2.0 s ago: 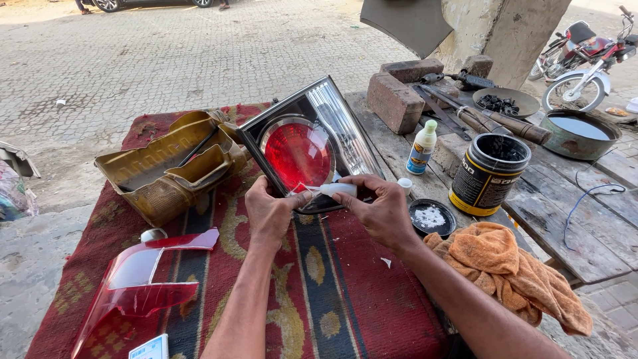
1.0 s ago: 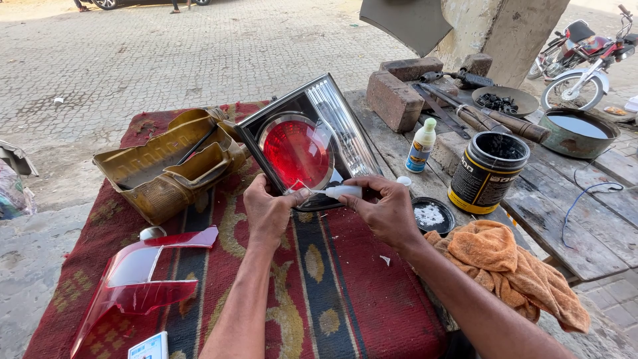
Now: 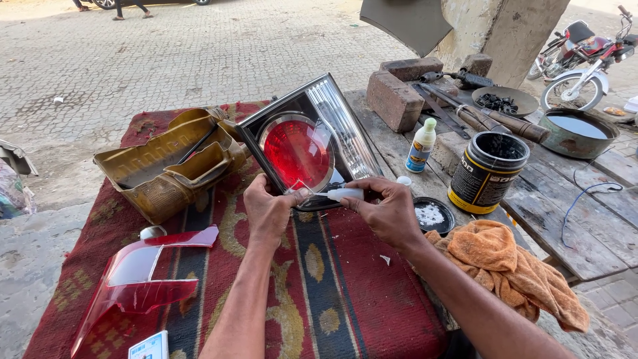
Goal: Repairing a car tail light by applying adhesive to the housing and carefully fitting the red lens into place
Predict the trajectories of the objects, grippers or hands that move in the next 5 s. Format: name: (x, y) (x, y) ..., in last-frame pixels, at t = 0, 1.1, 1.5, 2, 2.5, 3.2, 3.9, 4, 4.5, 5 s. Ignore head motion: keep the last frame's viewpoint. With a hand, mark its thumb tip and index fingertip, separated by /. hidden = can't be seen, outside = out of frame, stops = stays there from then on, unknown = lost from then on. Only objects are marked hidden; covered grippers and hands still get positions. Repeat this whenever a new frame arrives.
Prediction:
car tail light with round red lens: (310, 145) (313, 142) (325, 134) (329, 133) (336, 135) (333, 133) (327, 134) stops
small translucent glue bottle: (344, 194) (344, 219) (348, 230) stops
left hand: (310, 191)/(289, 179) (312, 188)/(290, 177) (321, 185)/(296, 173) (320, 182)/(298, 171) (325, 183)/(303, 171) (324, 179)/(301, 167) stops
right hand: (341, 201)/(346, 187) (346, 234)/(346, 214) (350, 244)/(353, 228) (433, 218)/(428, 217) (429, 214)/(430, 221) (367, 162)/(367, 160) (318, 166)/(320, 169) (318, 168)/(321, 169) (322, 168)/(321, 171) (329, 177)/(322, 181)

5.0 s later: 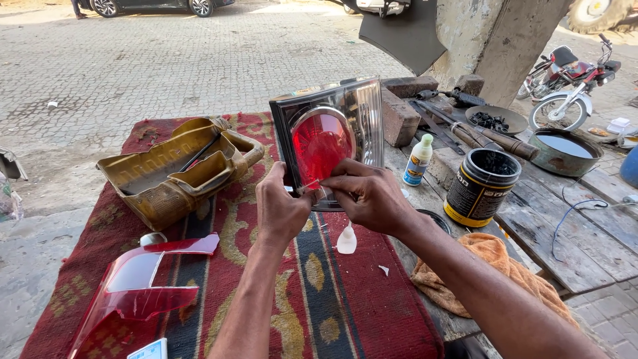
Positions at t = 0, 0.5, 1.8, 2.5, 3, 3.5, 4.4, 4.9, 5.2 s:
right hand: (332, 186)/(325, 190) (337, 189)/(327, 193) (427, 229)/(429, 233) (407, 209)/(415, 215) (328, 183)/(328, 180) (325, 187)/(327, 185) (325, 189)/(340, 189) (321, 184)/(337, 190) (321, 191)/(337, 193)

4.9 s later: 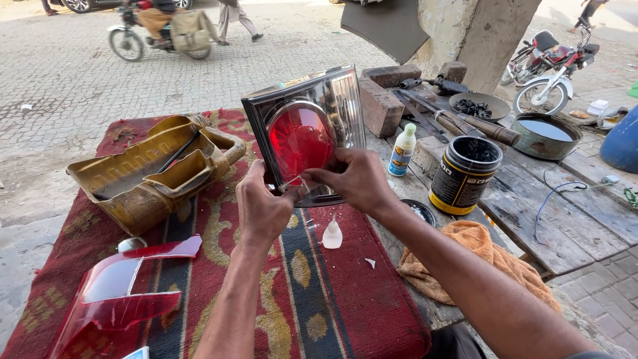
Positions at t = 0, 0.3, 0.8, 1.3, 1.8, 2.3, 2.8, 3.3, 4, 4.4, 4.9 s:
right hand: (303, 177)/(321, 183) (304, 185)/(321, 186) (312, 188)/(327, 188) (348, 171)/(347, 175) (370, 210)/(368, 207) (402, 206)/(403, 208) (421, 215)/(422, 221) (411, 218)/(412, 218) (405, 206)/(411, 205) (341, 184)/(339, 183) (310, 189)/(314, 186)

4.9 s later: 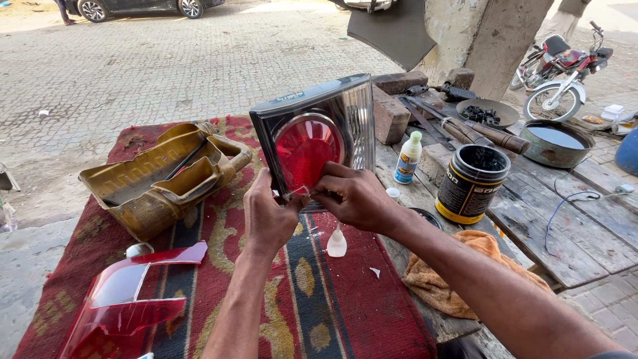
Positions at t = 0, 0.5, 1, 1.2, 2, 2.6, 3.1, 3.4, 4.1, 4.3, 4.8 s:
right hand: (314, 196)/(318, 194) (316, 194)/(325, 190) (313, 195)/(327, 197) (315, 194)/(327, 195) (311, 199)/(330, 198) (310, 198)/(337, 198) (310, 200)/(341, 201) (312, 197)/(343, 199) (304, 193)/(338, 204) stops

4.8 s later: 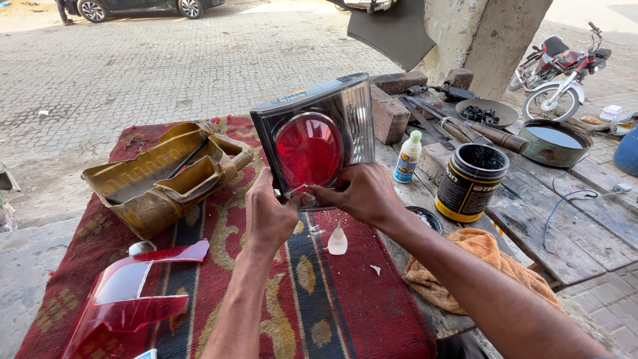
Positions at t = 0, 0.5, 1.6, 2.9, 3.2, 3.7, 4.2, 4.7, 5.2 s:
right hand: (311, 189)/(340, 203) (316, 194)/(346, 200) (305, 193)/(334, 202) (332, 182)/(335, 186) (312, 180)/(332, 199) (311, 186)/(336, 199) (311, 186)/(337, 193) (336, 154)/(346, 165) (348, 164)/(354, 160)

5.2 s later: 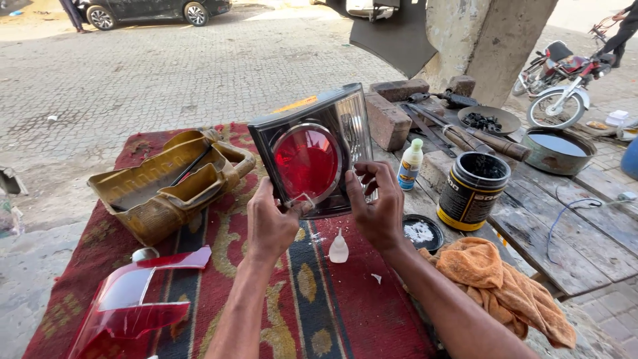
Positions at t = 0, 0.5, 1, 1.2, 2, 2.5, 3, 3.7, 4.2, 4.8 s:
car tail light with round red lens: (314, 153) (314, 153) (314, 155) (312, 154) (314, 154) (314, 153) (339, 143) (345, 144) (341, 144) (329, 139)
left hand: (313, 199)/(290, 191) (312, 199)/(289, 192) (311, 200)/(289, 192) (312, 199)/(289, 192) (310, 200)/(287, 193) (312, 201)/(289, 190) (311, 185)/(295, 172) (309, 183)/(299, 169) (308, 183)/(296, 168) (311, 184)/(293, 168)
right hand: (349, 174)/(355, 169) (350, 176)/(353, 175) (352, 176)/(352, 181) (351, 177)/(351, 182) (368, 177)/(366, 165) (330, 183)/(372, 151) (324, 192)/(383, 141) (325, 188)/(380, 146) (323, 189)/(378, 145) (336, 182)/(390, 139)

